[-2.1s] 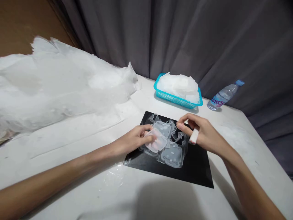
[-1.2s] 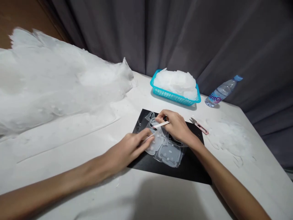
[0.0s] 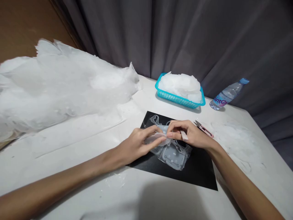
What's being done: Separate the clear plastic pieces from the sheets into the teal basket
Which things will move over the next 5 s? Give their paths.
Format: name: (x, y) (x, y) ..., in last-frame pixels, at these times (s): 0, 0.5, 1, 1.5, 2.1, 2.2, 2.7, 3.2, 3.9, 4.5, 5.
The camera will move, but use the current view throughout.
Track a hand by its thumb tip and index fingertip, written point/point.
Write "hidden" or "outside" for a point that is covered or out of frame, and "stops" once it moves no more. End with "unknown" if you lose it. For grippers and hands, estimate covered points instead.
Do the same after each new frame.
white craft knife: (184, 135) (175, 130) (183, 143) (187, 133) (186, 134) (186, 135) (187, 131) (181, 130) (182, 125) (206, 75) (208, 83)
clear plastic piece: (159, 139) (161, 145) (158, 138) (162, 134) (160, 132) (160, 132) (161, 130) (162, 129) (163, 124) (184, 73) hidden
cut-up clear plastic sheet: (164, 133) (167, 132) (159, 147) (159, 147) (159, 147) (159, 147) (159, 147) (159, 147) (159, 147) (167, 129) (166, 130)
left hand: (163, 140)/(161, 138) (162, 144)/(163, 148) (162, 131)/(158, 133) (162, 132)/(162, 128) (159, 132)/(160, 128) (160, 131)/(160, 127) (158, 125)/(161, 122) (160, 127)/(162, 117) (158, 129)/(156, 116) (158, 153)/(167, 138) (161, 176)/(176, 156)
right hand: (167, 135)/(170, 139) (174, 121)/(174, 123) (167, 136)/(167, 138) (170, 127)/(169, 130) (170, 128)/(171, 132) (170, 128)/(171, 133) (172, 126)/(173, 130) (167, 126)/(167, 129) (170, 119)/(170, 121) (193, 72)/(192, 78) (202, 68)/(182, 81)

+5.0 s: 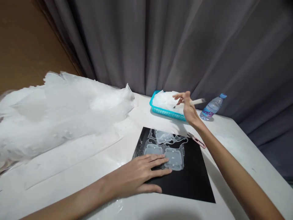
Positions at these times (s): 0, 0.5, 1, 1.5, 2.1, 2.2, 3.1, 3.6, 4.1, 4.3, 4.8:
white craft knife: (195, 102) (203, 166) (203, 177) (201, 179) (199, 183) (199, 183) (198, 185) (197, 199) (203, 156) (214, 148) (190, 194)
clear plastic piece: (174, 158) (174, 158) (174, 158) (174, 158) (174, 158) (174, 158) (174, 158) (174, 155) (181, 141) (190, 133) (163, 152)
cut-up clear plastic sheet: (164, 145) (165, 143) (167, 143) (167, 143) (167, 143) (166, 143) (166, 143) (165, 143) (163, 144) (164, 142) (172, 145)
left hand: (162, 195)/(174, 171) (165, 200)/(175, 168) (163, 194)/(172, 164) (164, 192)/(173, 167) (168, 191)/(174, 168) (168, 192)/(174, 168) (168, 192)/(173, 168) (167, 191)/(171, 169) (167, 192)/(171, 167) (168, 190)/(170, 167) (170, 152)/(167, 156)
right hand: (188, 91)/(174, 100) (182, 161)/(181, 160) (181, 170)/(181, 172) (181, 171)/(179, 172) (179, 173)/(177, 172) (179, 172)/(177, 172) (180, 170)/(178, 172) (175, 172)/(169, 163) (192, 138)/(187, 139) (200, 133)/(196, 133) (173, 175)/(164, 161)

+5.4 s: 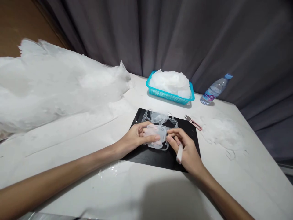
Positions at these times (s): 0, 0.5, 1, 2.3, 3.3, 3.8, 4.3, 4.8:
white craft knife: (180, 152) (171, 148) (176, 154) (179, 162) (186, 156) (181, 159) (182, 159) (182, 161)
clear plastic piece: (155, 136) (156, 145) (154, 145) (159, 144) (163, 141) (161, 142) (157, 142) (161, 143)
left hand: (162, 138)/(158, 132) (164, 147)/(162, 142) (162, 140)/(160, 144) (159, 141)/(159, 142) (160, 144)/(157, 144) (159, 143)/(159, 145) (161, 142)/(158, 143) (159, 143)/(164, 147)
right hand: (167, 138)/(166, 135) (170, 138)/(170, 140) (164, 140)/(162, 143) (167, 144)/(165, 143) (173, 137)/(171, 135) (168, 140)/(166, 137) (169, 140)/(168, 135) (169, 141)/(167, 142)

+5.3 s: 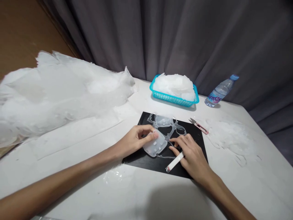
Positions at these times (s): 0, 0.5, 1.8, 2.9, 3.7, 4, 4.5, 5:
white craft knife: (175, 161) (171, 175) (174, 177) (194, 163) (191, 170) (195, 172) (194, 171) (194, 170)
left hand: (160, 134)/(157, 140) (160, 141)/(156, 138) (156, 88)/(156, 84) (154, 180)/(165, 153) (158, 173)/(166, 154) (158, 172)/(165, 155) (157, 167)/(165, 155) (157, 167)/(166, 155)
right hand: (173, 147)/(170, 142) (164, 162)/(166, 158) (173, 158)/(174, 164) (171, 156)/(169, 157) (170, 156)/(167, 158) (173, 156)/(170, 158) stops

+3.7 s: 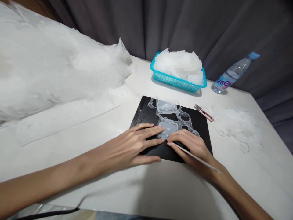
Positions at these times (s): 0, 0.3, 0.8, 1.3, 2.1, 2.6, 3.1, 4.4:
white craft knife: (195, 158) (200, 160) (198, 159) (198, 158) (194, 168) (185, 164) (182, 168) (207, 186)
left hand: (159, 161)/(167, 141) (159, 159)/(167, 142) (158, 155)/(166, 142) (158, 154)/(167, 142) (155, 147)/(165, 142) (168, 137)/(165, 144) (166, 136)/(164, 143) (157, 119)/(155, 124)
right hand: (172, 143)/(169, 145) (175, 143)/(172, 146) (175, 144)/(171, 146) (175, 145)/(170, 145) (174, 144)/(168, 143) (170, 139)/(166, 131) (167, 141)/(165, 133) (179, 151)/(165, 140)

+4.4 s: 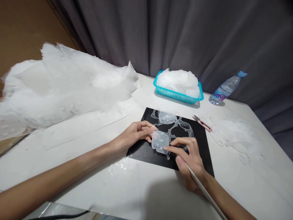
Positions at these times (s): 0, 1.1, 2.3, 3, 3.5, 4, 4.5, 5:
white craft knife: (204, 190) (184, 174) (190, 177) (189, 171) (203, 161) (237, 126) (243, 129) (193, 150)
cut-up clear plastic sheet: (167, 130) (163, 126) (165, 129) (166, 129) (180, 124) (225, 128) hidden hidden
long clear plastic sheet: (82, 132) (82, 132) (82, 132) (82, 132) (82, 132) (82, 132) (77, 134) (111, 134)
left hand: (160, 128)/(158, 133) (165, 135)/(162, 126) (168, 143)/(164, 133) (169, 144)/(165, 136) (162, 137)/(159, 131) (152, 127)/(151, 126) (117, 112)/(121, 114) (162, 134)/(159, 140)
right hand: (180, 157)/(167, 147) (172, 144)/(170, 144) (172, 147)/(173, 149) (174, 143)/(175, 145) (196, 128)/(192, 128) (245, 118)/(245, 118) (249, 119)/(255, 112) (186, 134)/(186, 135)

